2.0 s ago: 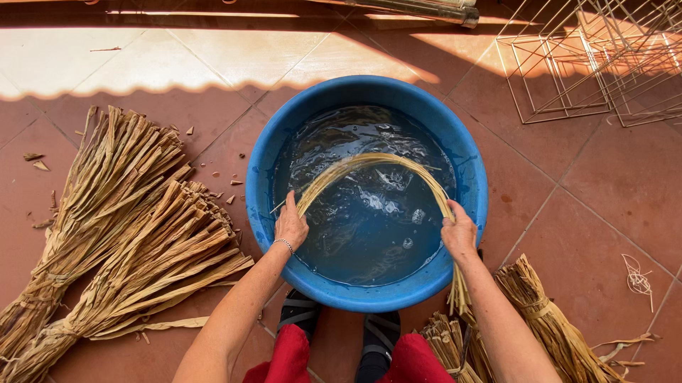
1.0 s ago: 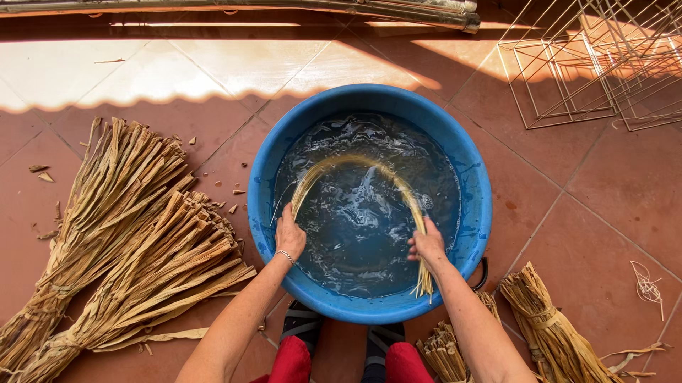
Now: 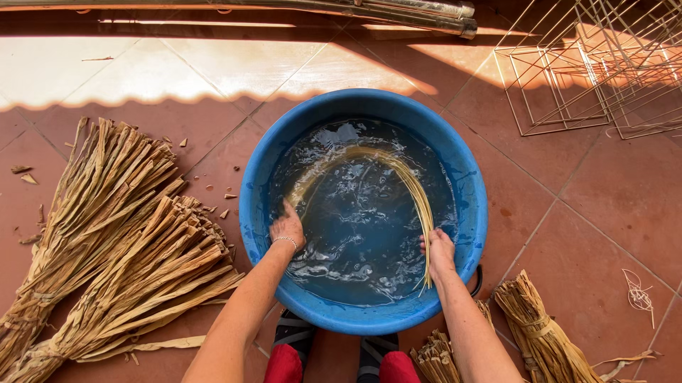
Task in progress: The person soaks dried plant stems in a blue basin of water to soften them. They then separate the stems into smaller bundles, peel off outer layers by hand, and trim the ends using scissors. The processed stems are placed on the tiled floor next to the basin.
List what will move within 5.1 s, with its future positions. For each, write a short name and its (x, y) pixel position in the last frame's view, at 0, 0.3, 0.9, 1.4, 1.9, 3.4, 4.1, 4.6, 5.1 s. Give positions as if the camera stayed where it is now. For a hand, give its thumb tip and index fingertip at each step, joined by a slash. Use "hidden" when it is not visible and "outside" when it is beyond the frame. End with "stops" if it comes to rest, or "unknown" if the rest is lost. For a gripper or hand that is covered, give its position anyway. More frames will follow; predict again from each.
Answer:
bunch of thin yellow strips: (364, 152) (363, 156) (365, 143) (382, 116) (383, 145) (375, 157) (433, 160) (633, 216) (670, 291)
left hand: (301, 236)/(281, 201) (301, 222)/(286, 207) (297, 209)/(298, 215) (277, 218)/(284, 216) (285, 221)/(286, 225) (271, 221)/(267, 222) (298, 190)/(290, 178) (466, 221)/(489, 200) (388, 229)/(393, 214)
right hand: (432, 227)/(428, 227) (424, 234)/(421, 234) (433, 227)/(426, 228) (490, 236)/(493, 226) (488, 244)/(488, 236) (476, 257)/(478, 247) (544, 287)/(542, 278) outside outside

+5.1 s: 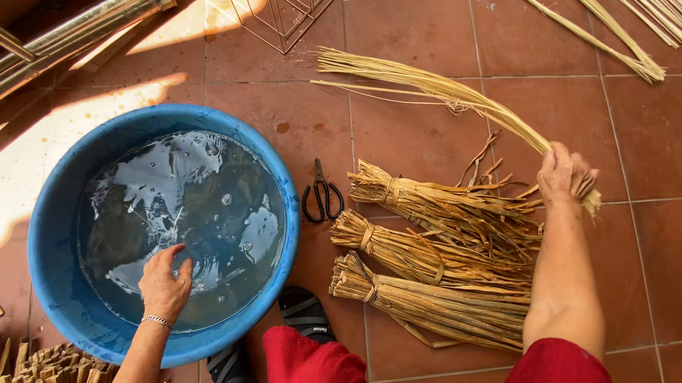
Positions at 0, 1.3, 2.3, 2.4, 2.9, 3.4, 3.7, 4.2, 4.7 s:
bunch of thin yellow strips: (469, 98) (425, 133) stops
bundle of thick dried stems: (442, 310) (455, 277) (308, 291) (309, 293) (311, 301) (318, 287) (304, 283) (269, 287) (250, 294)
dark dried stem tie: (372, 287) (380, 263) (195, 274) (198, 272) (199, 281) (230, 257) (233, 267) (184, 266) (145, 268)
left hand: (190, 262)/(183, 247) (184, 312)/(184, 296) (136, 347)/(126, 342) (138, 347)/(129, 349) (135, 352)/(127, 353) (164, 331)/(164, 318) (192, 340)/(210, 310) (131, 377)/(124, 342) outside/(46, 369)
right hand: (548, 156)/(547, 153) (374, 305)/(379, 260) (153, 336)/(156, 301) (161, 316)/(160, 298) (136, 334)/(127, 335) (222, 259)/(219, 262) (229, 258)/(223, 262) (156, 282)/(161, 275) (52, 333)/(47, 328)

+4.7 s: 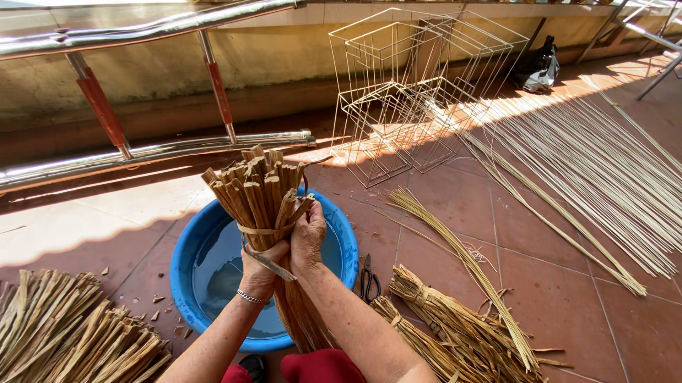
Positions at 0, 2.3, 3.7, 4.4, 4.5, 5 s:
bundle of thick dried stems: (296, 298) (129, 171) (186, 214) (202, 210) (205, 213) (199, 216)
dark dried stem tie: (266, 231) (451, 240) stops
left hand: (287, 243)/(275, 221) (201, 144)/(199, 131) (257, 233)/(270, 215) (235, 234)/(251, 203) (234, 252)/(251, 219) (237, 242)/(252, 222)
right hand: (297, 203)/(294, 200) (485, 225)/(490, 222) (288, 263)/(278, 222) (295, 219)/(300, 193) (291, 214)/(300, 185) (281, 261)/(281, 216)

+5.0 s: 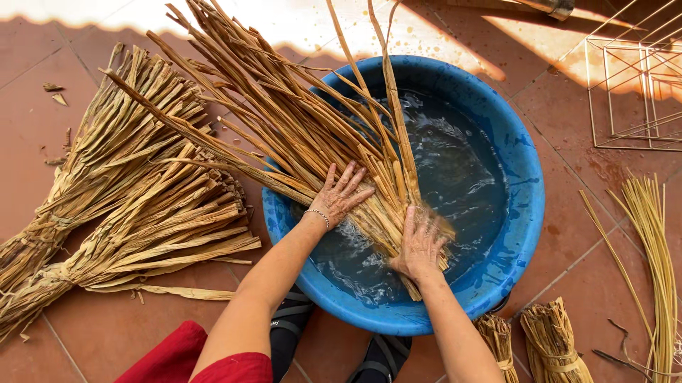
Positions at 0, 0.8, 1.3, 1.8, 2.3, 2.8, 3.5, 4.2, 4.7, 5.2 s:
bundle of thick dried stems: (320, 149) (353, 176) (372, 197) (356, 192) (354, 187) (350, 185) (355, 186) (342, 192) stops
single long dried stem: hidden hidden hidden hidden hidden hidden hidden (400, 286) (346, 256) (474, 319)
left hand: (347, 201)/(376, 188) (306, 199)/(346, 178) (342, 180)/(381, 163) (332, 167)/(345, 148) (316, 172)/(338, 148) (357, 283)/(364, 266) (385, 267)/(390, 249) (416, 281)/(416, 273) (466, 334)/(464, 329) (462, 348)/(448, 341)
right hand: (383, 259)/(414, 205) (446, 243)/(444, 219) (468, 264)/(456, 236) (441, 223)/(432, 204) (432, 250)/(431, 200) (395, 282)/(395, 266) (444, 265)/(449, 257) (454, 302)/(479, 289) (487, 322)/(463, 312) (598, 310)/(582, 302)

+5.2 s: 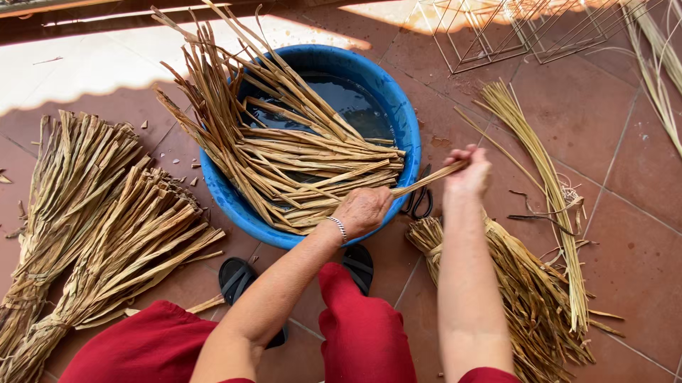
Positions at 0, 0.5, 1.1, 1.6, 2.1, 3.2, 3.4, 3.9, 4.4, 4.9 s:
bundle of thick dried stems: (282, 151) (282, 151) (282, 151) (282, 151) (289, 136) (280, 130) (280, 139) (279, 126) stops
single long dried stem: (403, 190) (363, 200) (271, 210) (279, 220) (317, 200) (332, 216) hidden hidden hidden hidden
small bunch of wet stems: hidden hidden hidden hidden hidden hidden hidden (329, 177) (301, 191) (276, 211)
left hand: (393, 202)/(385, 205) (278, 209)/(277, 212) (342, 207)/(341, 200) (316, 221)/(301, 222) (321, 209)/(318, 202) (319, 217)/(325, 213) (321, 204)/(331, 196) (323, 178)/(324, 178) (336, 193)/(332, 184) (300, 207)/(298, 207)
right hand: (483, 154)/(471, 152) (525, 174)/(519, 171) (394, 193)/(386, 192) (370, 194)/(363, 199) (413, 199)/(413, 199) (435, 266)/(431, 276) (452, 257)/(447, 268) (350, 180)/(354, 191) (350, 181)/(344, 182) (382, 174)/(372, 178)

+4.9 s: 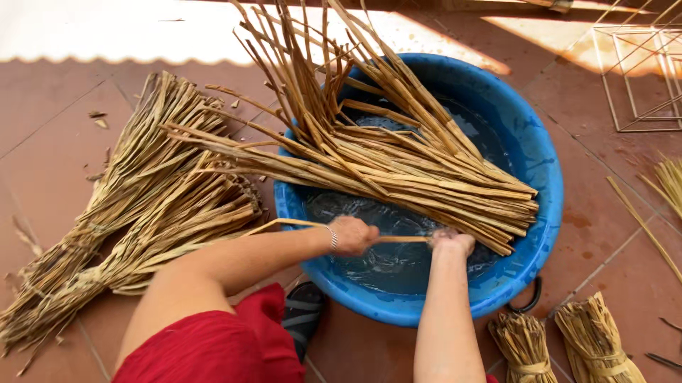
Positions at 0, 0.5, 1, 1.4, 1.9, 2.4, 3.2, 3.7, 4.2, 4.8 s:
small bunch of wet stems: (341, 232) (338, 201) (332, 207) (341, 211) (346, 204) (338, 210) (344, 216) (337, 225) (319, 213) (344, 231)
left hand: (371, 243)/(367, 239) (328, 200)/(327, 192) (398, 200)/(401, 197) (390, 214)/(385, 213) (400, 217)/(401, 212) (439, 224)/(433, 226) (446, 222)/(437, 229) (400, 242)/(390, 244) (295, 206)/(287, 208) (348, 233)/(347, 234)
right hand: (473, 225)/(460, 227) (460, 225)/(456, 220) (459, 230)/(451, 224) (458, 231)/(454, 226) (470, 234)/(468, 228) (447, 222)/(446, 221) (455, 223)/(445, 224) (479, 233)/(471, 237) (495, 239)/(488, 233) (483, 224)/(484, 222)

